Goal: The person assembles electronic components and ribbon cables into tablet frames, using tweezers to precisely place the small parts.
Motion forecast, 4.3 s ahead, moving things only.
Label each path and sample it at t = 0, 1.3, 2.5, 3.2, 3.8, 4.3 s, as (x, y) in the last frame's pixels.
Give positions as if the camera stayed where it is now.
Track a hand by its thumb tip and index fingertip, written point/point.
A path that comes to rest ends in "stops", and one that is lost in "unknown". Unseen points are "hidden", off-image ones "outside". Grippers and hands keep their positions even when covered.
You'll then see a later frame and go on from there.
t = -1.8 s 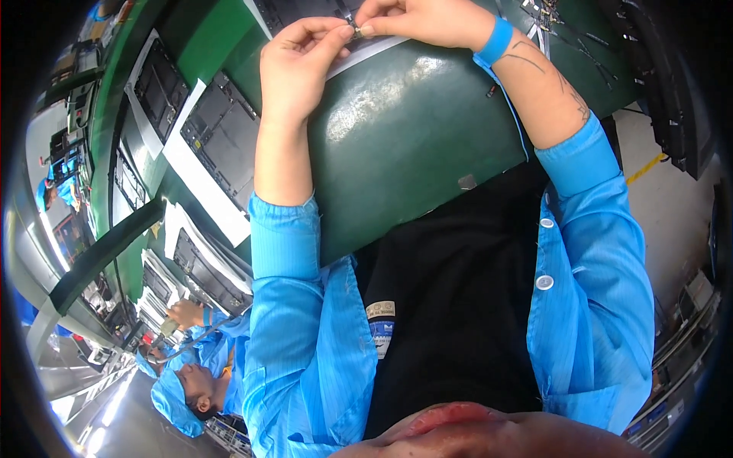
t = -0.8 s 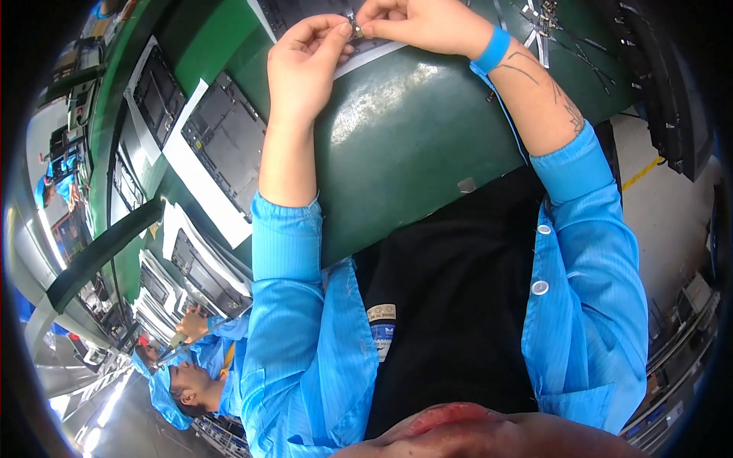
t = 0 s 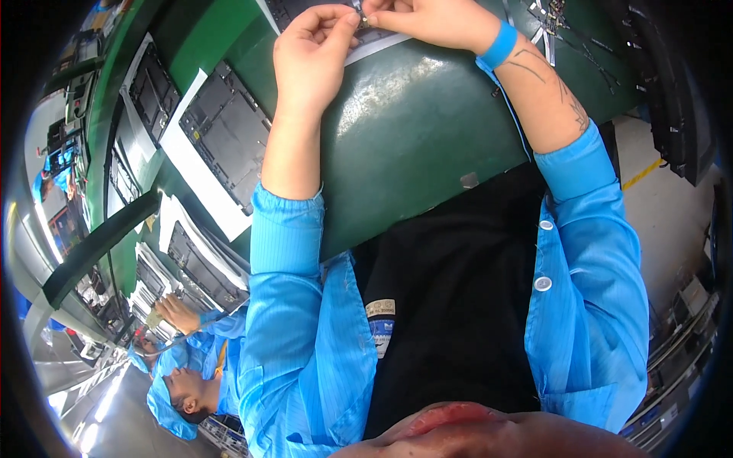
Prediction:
small ribbon cable with metal connector: (362, 16) (344, 44) (352, 34) (353, 31) (291, 9) outside
black tablet frame with white liner sheet: (316, 5) (316, 5) (330, 20) (329, 17) (226, 20) outside
left hand: (352, 16)/(353, 14) (291, 18)/(274, 5) (296, 14)/(287, 12) (289, 15)/(292, 8) (221, 40)/(221, 29) (241, 29)/(223, 23)
right hand: (375, 21)/(375, 17) (356, 30)/(362, 22) (370, 26)/(375, 7) (367, 19)/outside outside outside

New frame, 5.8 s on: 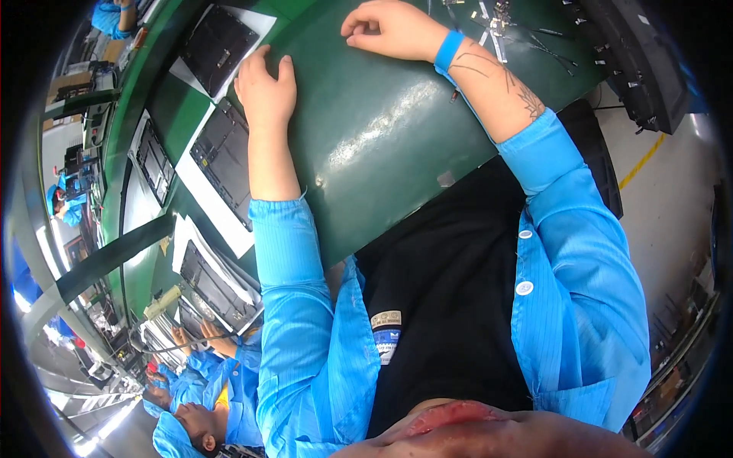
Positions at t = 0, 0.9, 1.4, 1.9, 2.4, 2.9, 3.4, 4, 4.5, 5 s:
right hand: (356, 38)/(354, 32) (341, 47)/(329, 16) (361, 50)/(341, 23) (371, 62)/(344, 36) (370, 68)/(346, 35) (372, 67)/(346, 32) (371, 62)/(348, 32) (373, 61)/(350, 29) (375, 59)/(353, 26) (373, 52)/(355, 22)

